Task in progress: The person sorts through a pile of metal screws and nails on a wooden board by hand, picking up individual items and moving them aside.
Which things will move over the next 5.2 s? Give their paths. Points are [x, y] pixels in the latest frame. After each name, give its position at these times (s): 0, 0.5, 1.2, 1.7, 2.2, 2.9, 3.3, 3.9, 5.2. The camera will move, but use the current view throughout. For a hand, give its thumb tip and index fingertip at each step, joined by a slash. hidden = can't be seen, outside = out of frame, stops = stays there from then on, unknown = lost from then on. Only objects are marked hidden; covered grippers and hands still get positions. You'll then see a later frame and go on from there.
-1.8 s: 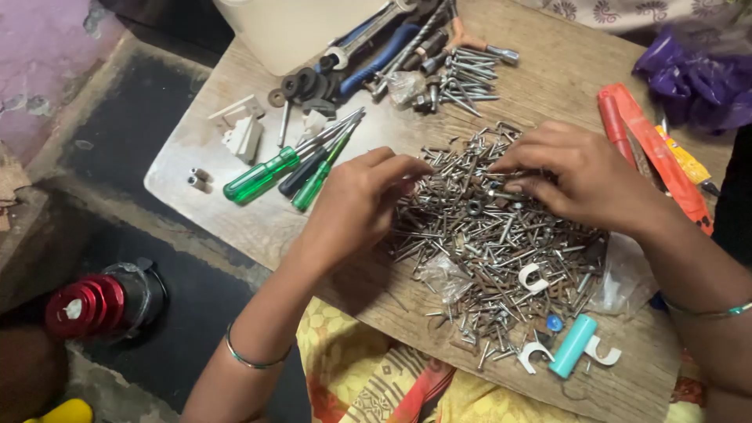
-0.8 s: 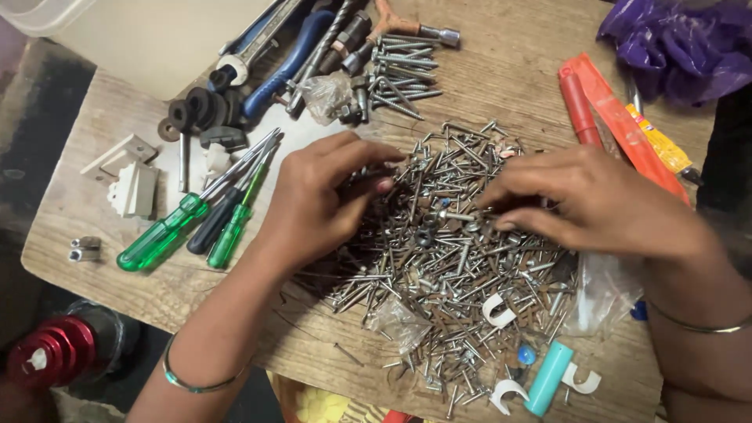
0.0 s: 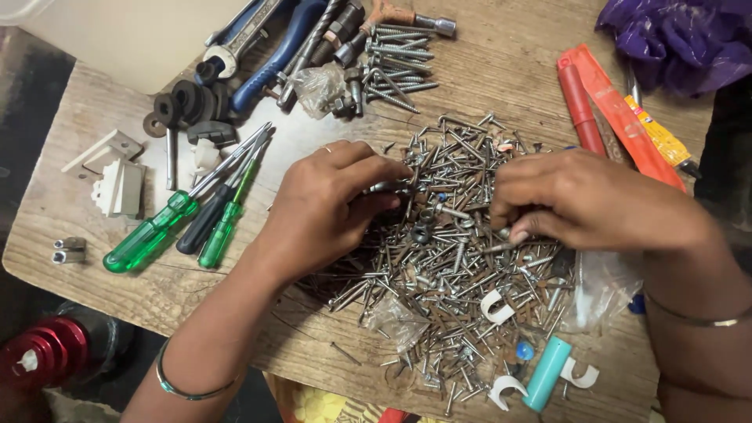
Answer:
small cylindrical metal nut: [504, 234] [538, 243] [508, 194] [448, 222] [441, 214] [186, 237] [54, 249] [33, 266] [33, 266]
left hand: [395, 197]/[405, 176] [391, 202]/[400, 179] [401, 221]/[405, 194] [431, 227]/[433, 203] [421, 229]/[431, 210] [11, 265]/[2, 258] [31, 266]/[22, 245] [298, 230]/[311, 204] [452, 254]/[464, 236]
right hand: [517, 236]/[505, 218] [546, 241]/[536, 241] [524, 190]/[508, 175] [462, 217]/[469, 199] [477, 210]/[476, 191] [480, 150]/[484, 142] [480, 149]/[483, 144] [508, 165]/[494, 153] [536, 160]/[516, 144]

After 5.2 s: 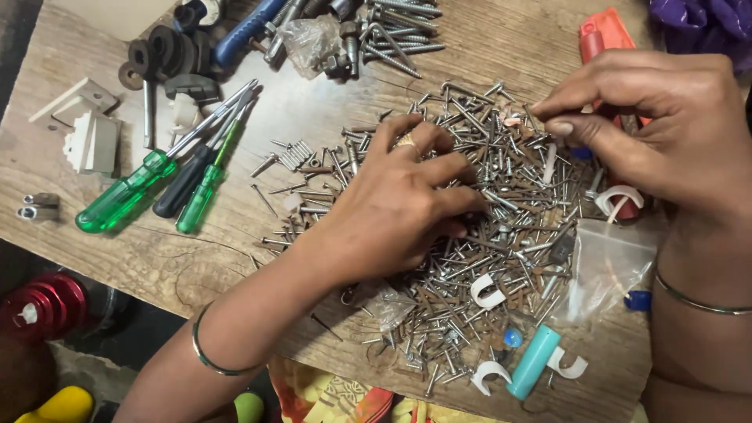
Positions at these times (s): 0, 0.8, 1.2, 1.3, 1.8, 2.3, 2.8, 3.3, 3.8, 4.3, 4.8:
bunch of short metal bolts: hidden hidden hidden hidden [502, 135] [540, 96] [464, 148] [422, 141] [403, 136] [459, 189] [426, 139]
left hand: [465, 222]/[479, 203] [410, 149]/[396, 141] [418, 171]/[410, 160] [419, 184]/[417, 174] [434, 227]/[423, 197] [418, 143]/[423, 108] [451, 171]/[463, 129] [420, 128]/[438, 101] [400, 126]/[423, 93] [449, 188]/[481, 127] [420, 134]/[434, 89]
right hand: [568, 121]/[549, 101] [511, 160]/[487, 146] [445, 219]/[445, 193] [458, 225]/[445, 195] [512, 126]/[498, 105] [525, 109]/[531, 77] [481, 161]/[496, 135] [478, 183]/[467, 162] [467, 244]/[450, 230] [506, 166]/[478, 157] [513, 204]/[500, 196]

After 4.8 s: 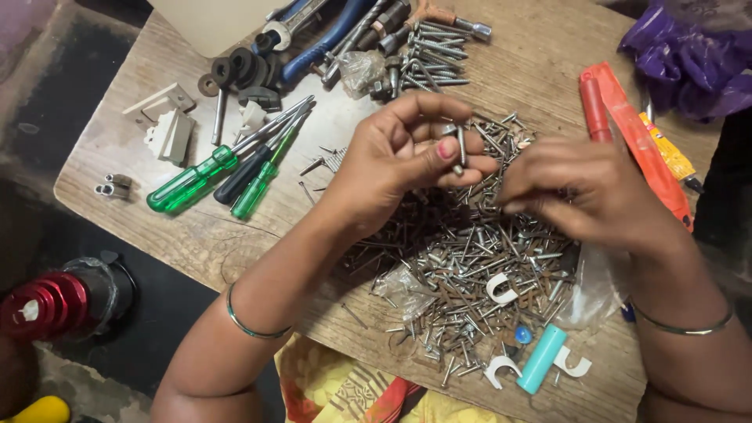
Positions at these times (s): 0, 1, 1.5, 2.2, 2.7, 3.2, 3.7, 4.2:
bunch of short metal bolts: [458, 148] [391, 100] [388, 113] hidden hidden hidden [413, 150] [458, 152]
left hand: [455, 143]/[466, 110] [378, 93]/[396, 56] [386, 82]/[412, 75] [399, 207]/[374, 158] [405, 208]/[384, 144] [406, 199]/[374, 150] [428, 181]/[405, 133] [461, 162]/[463, 146]
right hand: [525, 210]/[515, 201] [459, 193]/[435, 150] [494, 196]/[488, 188] [581, 107]/[585, 87] [572, 103]/[575, 90] [568, 105]/[570, 90] [570, 99]/[573, 86] [566, 107]/[567, 90]

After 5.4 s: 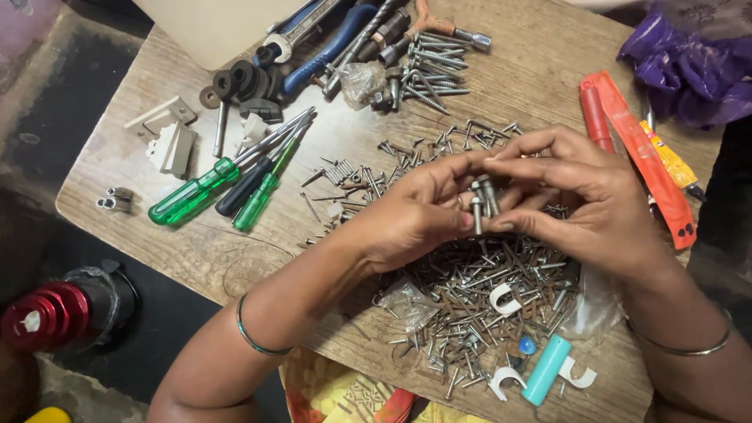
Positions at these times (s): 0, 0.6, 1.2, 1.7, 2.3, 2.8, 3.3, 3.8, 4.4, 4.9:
bunch of short metal bolts: [483, 202] [478, 222] [489, 210] [492, 206] [488, 202] [486, 193] [481, 200] [477, 194] [414, 135] [398, 130]
left hand: [475, 221]/[505, 156] [480, 218]/[500, 157] [483, 214]/[500, 140] [483, 207]/[485, 126] [482, 201]/[469, 112] [481, 206]/[481, 122] [485, 213]/[495, 151] [479, 201]/[502, 144] [432, 141]/[441, 89] [400, 119]/[412, 85]
right hand: [504, 214]/[493, 166] [519, 216]/[469, 205] [483, 255]/[474, 182] [487, 235]/[483, 177] [483, 239]/[484, 181] [483, 220]/[491, 172] [479, 245]/[487, 176] [485, 231]/[511, 143] [578, 138]/[563, 113] [579, 142]/[568, 116]

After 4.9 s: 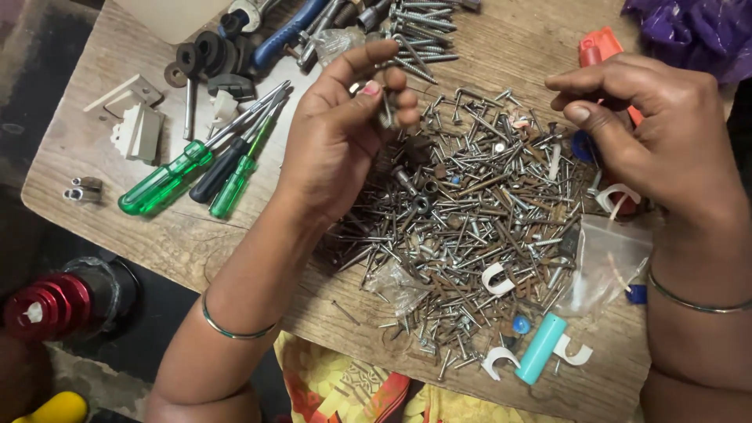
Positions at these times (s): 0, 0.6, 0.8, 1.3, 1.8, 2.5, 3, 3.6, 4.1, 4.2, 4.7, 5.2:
bunch of short metal bolts: [378, 101] [384, 117] [381, 115] [424, 135] [464, 180] [462, 178] [478, 177] [471, 183] [475, 171] stops
left hand: [380, 88]/[392, 50] [435, 111]/[431, 105] [434, 104]/[430, 103] [376, 62]/[453, 79] [421, 99]/[515, 135] [425, 116]/[492, 116] [466, 169]/[493, 117] [472, 192]/[487, 106] [468, 172]/[472, 85] [469, 172]/[467, 80] [479, 169]/[481, 87] [481, 172]/[498, 112]
right hand: [574, 106]/[561, 78] [591, 112]/[603, 100] [585, 181]/[608, 153] [575, 186]/[580, 167] [476, 179]/[495, 153] [456, 206]/[458, 149] [483, 208]/[478, 153] [473, 228]/[469, 151] [474, 202]/[476, 134] [473, 201]/[479, 128] [479, 195]/[491, 122] [476, 194]/[489, 136]

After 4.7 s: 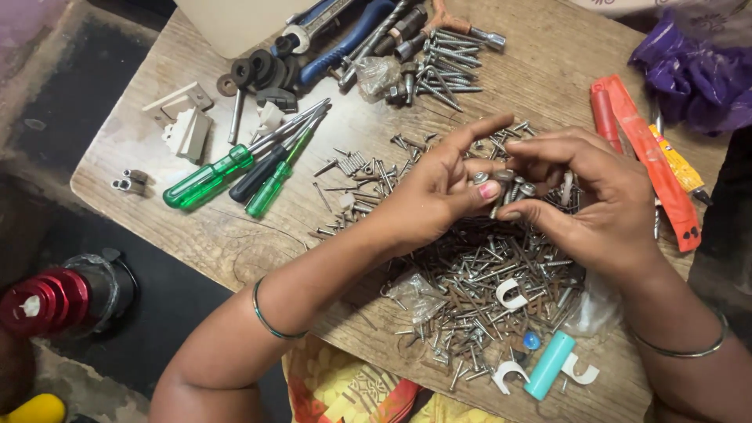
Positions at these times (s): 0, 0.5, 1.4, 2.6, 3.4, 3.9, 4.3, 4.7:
bunch of short metal bolts: [504, 188] [502, 188] [501, 195] [502, 187] [486, 181] [396, 108] [390, 111] [407, 124]
left hand: [501, 189]/[506, 116] [503, 192]/[520, 139] [492, 207]/[522, 158] [491, 192]/[513, 147] [486, 173]/[513, 144] [393, 89]/[414, 56] [395, 93]/[402, 63] [401, 83]/[419, 65]
right hand: [502, 212]/[518, 147] [499, 211]/[516, 159] [498, 229]/[505, 175] [514, 211]/[524, 144] [497, 217]/[516, 155] [516, 182]/[534, 141] [444, 249]/[432, 226] [409, 247]/[381, 234]

